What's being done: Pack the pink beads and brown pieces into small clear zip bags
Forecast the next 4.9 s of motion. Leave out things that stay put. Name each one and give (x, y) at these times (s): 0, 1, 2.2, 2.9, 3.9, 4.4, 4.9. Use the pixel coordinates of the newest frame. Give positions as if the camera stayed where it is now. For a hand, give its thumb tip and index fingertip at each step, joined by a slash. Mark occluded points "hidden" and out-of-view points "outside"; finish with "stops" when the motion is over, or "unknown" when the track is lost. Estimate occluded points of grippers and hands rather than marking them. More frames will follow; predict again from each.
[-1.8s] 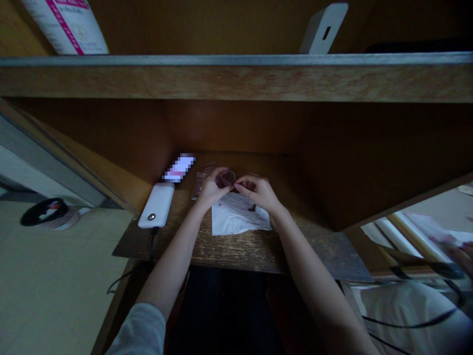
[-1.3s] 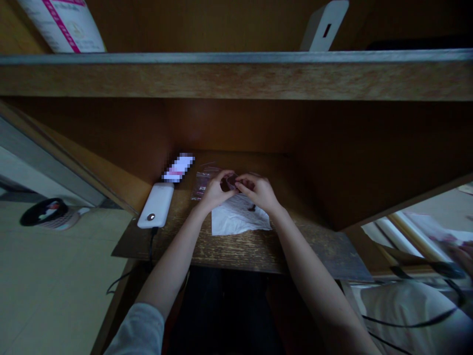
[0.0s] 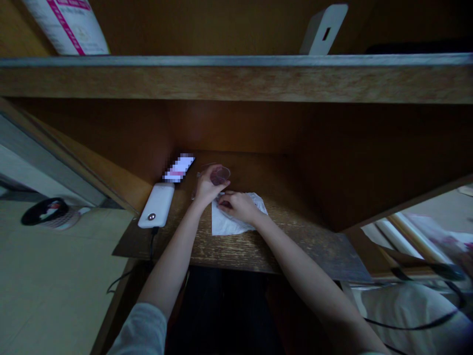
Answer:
small clear zip bag: (220, 177) (217, 176) (232, 183) (234, 186) (241, 185) (241, 186) (242, 189)
tiny pink bead: (219, 203) hidden (250, 176) (242, 184) hidden hidden hidden
left hand: (227, 182)/(222, 167) (226, 181)/(220, 166) (238, 190)/(236, 173) (244, 189)/(239, 176) (243, 183)/(241, 182) (234, 175)/(237, 183) (235, 176)/(236, 189)

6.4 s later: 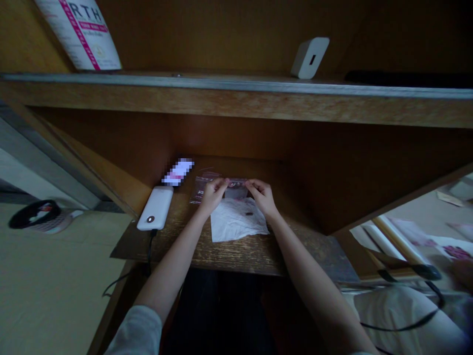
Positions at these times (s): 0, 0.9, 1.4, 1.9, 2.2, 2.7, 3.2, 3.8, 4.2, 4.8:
small clear zip bag: (236, 190) (227, 190) (208, 185) stops
small clear zip bag: hidden hidden (184, 175) (230, 186) (239, 182) (236, 185) (235, 186) (236, 189) (234, 187) (239, 192)
left hand: (227, 180)/(228, 184) (195, 187)/(192, 181) (176, 174)/(178, 175) (229, 179)/(228, 184) (233, 180)/(230, 179) (237, 185)/(236, 186) (233, 185)/(235, 187) (237, 191)/(234, 192) (228, 182)/(229, 185) (247, 207)/(245, 180)
right hand: (246, 183)/(243, 188) (235, 183)/(234, 188) (214, 178)/(214, 176) (236, 184)/(235, 189) (239, 185)/(238, 188) (236, 187)/(236, 190) (235, 187)/(236, 190) (238, 188)/(235, 195) (236, 189)/(235, 193) (246, 190)/(246, 198)

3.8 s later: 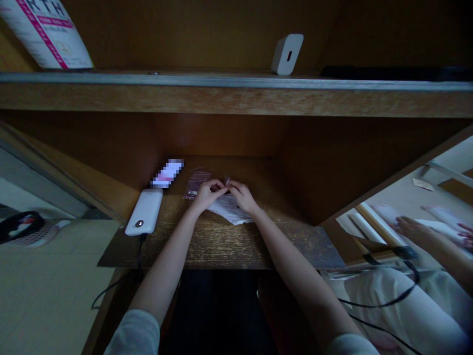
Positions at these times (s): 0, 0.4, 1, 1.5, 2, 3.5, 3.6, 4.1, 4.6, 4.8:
small clear zip bag: (226, 186) (224, 185) (229, 189) (223, 184) (228, 189) (220, 196) (218, 195) (209, 190) stops
small oblong brown piece: (239, 211) (239, 211) (239, 211) (239, 210) (235, 187) hidden hidden hidden hidden hidden
left hand: (227, 189)/(224, 190) (218, 181)/(219, 183) (238, 203)/(234, 177) (230, 190)/(222, 174) (235, 196)/(229, 180) (221, 184)/(221, 186) (219, 183)/(220, 187) (208, 182)/(208, 188) (210, 178)/(212, 187) (215, 180)/(217, 186)
right hand: (228, 186)/(225, 192) (226, 187)/(226, 191) (235, 187)/(236, 195) (241, 214)/(238, 213) (238, 187)/(238, 188) (225, 185)/(224, 186) (223, 185)/(223, 188) (221, 182)/(220, 185) (220, 182)/(220, 186) (217, 181)/(218, 186)

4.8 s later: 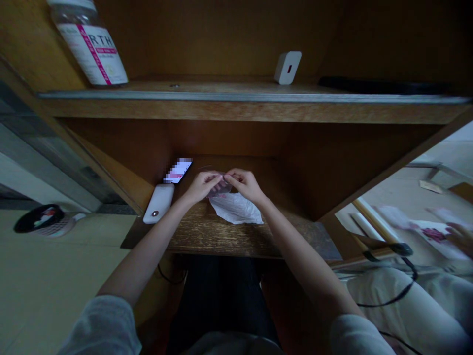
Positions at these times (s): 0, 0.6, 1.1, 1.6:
small clear zip bag: (220, 185) (223, 191) (215, 200) (205, 205)
left hand: (223, 176)/(224, 182) (226, 200)/(227, 203) (213, 218)/(214, 197) (202, 207)/(201, 194)
right hand: (225, 177)/(225, 181) (227, 193)/(233, 202) (221, 203)/(223, 212) (217, 200)/(217, 206)

